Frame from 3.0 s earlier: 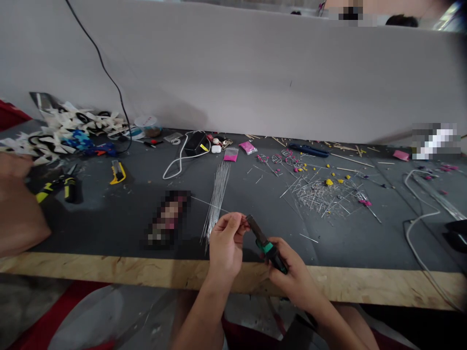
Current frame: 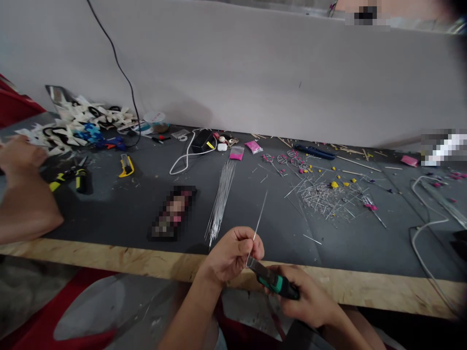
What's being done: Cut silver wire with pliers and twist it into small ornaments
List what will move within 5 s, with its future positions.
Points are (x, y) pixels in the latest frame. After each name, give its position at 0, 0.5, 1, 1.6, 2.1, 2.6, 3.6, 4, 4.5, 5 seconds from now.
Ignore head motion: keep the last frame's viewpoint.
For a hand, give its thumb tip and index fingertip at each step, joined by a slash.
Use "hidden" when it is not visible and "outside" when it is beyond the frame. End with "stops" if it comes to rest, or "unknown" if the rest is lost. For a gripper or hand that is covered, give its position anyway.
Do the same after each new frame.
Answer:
single silver wire: (257, 229) (253, 231) (226, 208) (254, 222) (264, 216) (271, 228) (266, 218) (258, 217) (254, 223) (242, 229)
left hand: (253, 243)/(253, 252) (251, 246)/(250, 254) (245, 223)/(245, 227) (270, 232)/(271, 236) (277, 237)/(276, 243) (280, 250)/(277, 254) (280, 245)/(276, 248) (276, 236)/(273, 238) (276, 235)/(274, 239) (273, 244)/(272, 248)

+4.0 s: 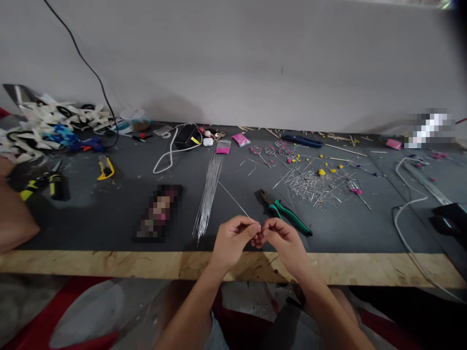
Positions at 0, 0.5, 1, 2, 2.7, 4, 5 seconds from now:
single silver wire: (242, 209) (238, 216) (226, 222) (248, 209) hidden (254, 207) (253, 205)
left hand: (259, 226)/(258, 229) (259, 225)/(258, 229) (257, 234)/(257, 238) (259, 229)/(261, 232) (271, 232)/(274, 234) (264, 228)/(265, 229) (263, 225)/(262, 228)
right hand: (262, 230)/(264, 235) (262, 226)/(263, 231) (260, 234)/(258, 241) (265, 237)/(264, 243) (274, 237)/(273, 239) (268, 237)/(266, 236) (266, 236)/(266, 239)

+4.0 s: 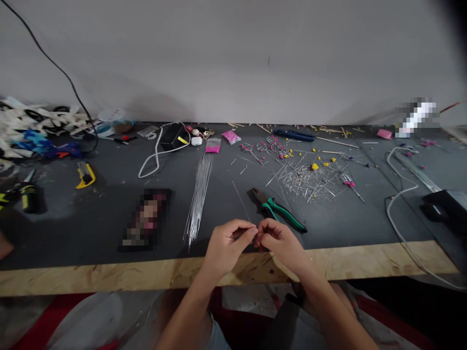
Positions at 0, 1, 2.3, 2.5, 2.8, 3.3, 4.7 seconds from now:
single silver wire: (244, 208) (243, 206) hidden hidden (282, 213) (288, 211) (282, 232)
right hand: (261, 238)/(259, 238) (258, 237)/(258, 241) (258, 227)/(255, 219) (262, 223)/(259, 222) (271, 216)/(269, 217) (272, 216)/(270, 219) (263, 226)/(266, 226)

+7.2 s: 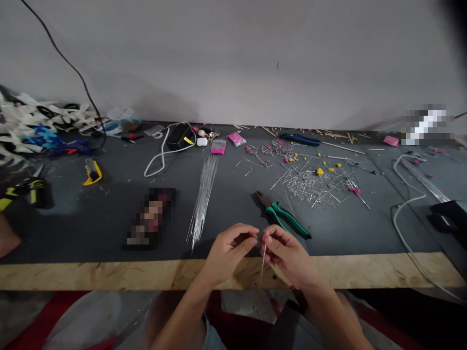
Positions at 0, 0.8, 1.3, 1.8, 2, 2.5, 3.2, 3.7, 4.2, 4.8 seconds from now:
single silver wire: (263, 260) (233, 229) (233, 229) (233, 224) (235, 225) (235, 227) (233, 230) (231, 244) (232, 240) (228, 252)
left hand: (255, 240)/(260, 235) (247, 228)/(253, 232) (244, 229)/(249, 232) (261, 244)/(264, 243) (260, 242)/(263, 243) (260, 243)/(265, 243) (260, 242)/(262, 244) (258, 248)/(265, 248) (259, 247)/(265, 246) (264, 255)/(269, 255)
right hand: (266, 236)/(265, 241) (262, 237)/(262, 239) (258, 241)/(259, 246) (261, 243)/(263, 249) (261, 241)/(262, 248) (263, 240)/(263, 245) (263, 241)/(264, 244) (263, 247)/(263, 249) (262, 244)/(263, 248) (267, 251)/(267, 254)

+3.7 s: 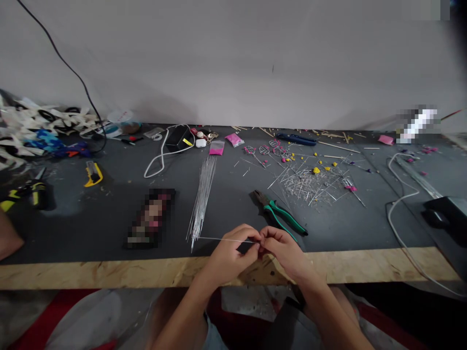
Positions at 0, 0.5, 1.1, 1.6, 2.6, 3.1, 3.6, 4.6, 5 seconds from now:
single silver wire: (229, 240) (230, 236) (227, 248) (227, 251) (279, 228) (273, 228) (268, 229) (243, 220) (233, 217)
left hand: (256, 244)/(262, 243) (256, 242)/(262, 242) (261, 250)/(265, 251) (261, 255)/(265, 255) (252, 240)/(256, 243) (253, 229)/(252, 227) (255, 229)/(254, 231) (254, 231)/(254, 229) (249, 232)/(253, 235)
right hand: (260, 243)/(260, 245) (259, 240)/(260, 244) (264, 247)/(264, 249) (264, 252)/(263, 255) (254, 236)/(255, 232) (260, 229)/(262, 230) (263, 228)/(266, 230) (260, 225)/(257, 226) (253, 239)/(249, 242)

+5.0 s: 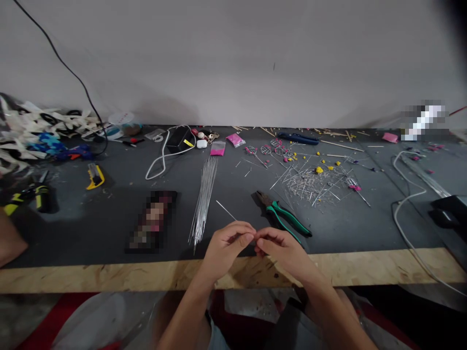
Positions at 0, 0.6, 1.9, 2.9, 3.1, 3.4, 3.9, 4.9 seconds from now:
single silver wire: (236, 220) (241, 216) (224, 228) (234, 239) (223, 241) (227, 252) (227, 254) (235, 237)
left hand: (252, 235)/(256, 237) (255, 238)/(259, 237) (255, 236)/(258, 238) (263, 256)/(263, 256) (260, 245)/(260, 248) (262, 247)/(263, 249) (265, 256)/(265, 255) (264, 246)/(265, 256)
right hand: (257, 242)/(253, 245) (257, 240)/(257, 244) (259, 233)/(260, 239) (261, 251)/(263, 256) (261, 241)/(263, 247) (263, 240)/(265, 246) (269, 250)/(270, 254) (266, 245)/(267, 251)

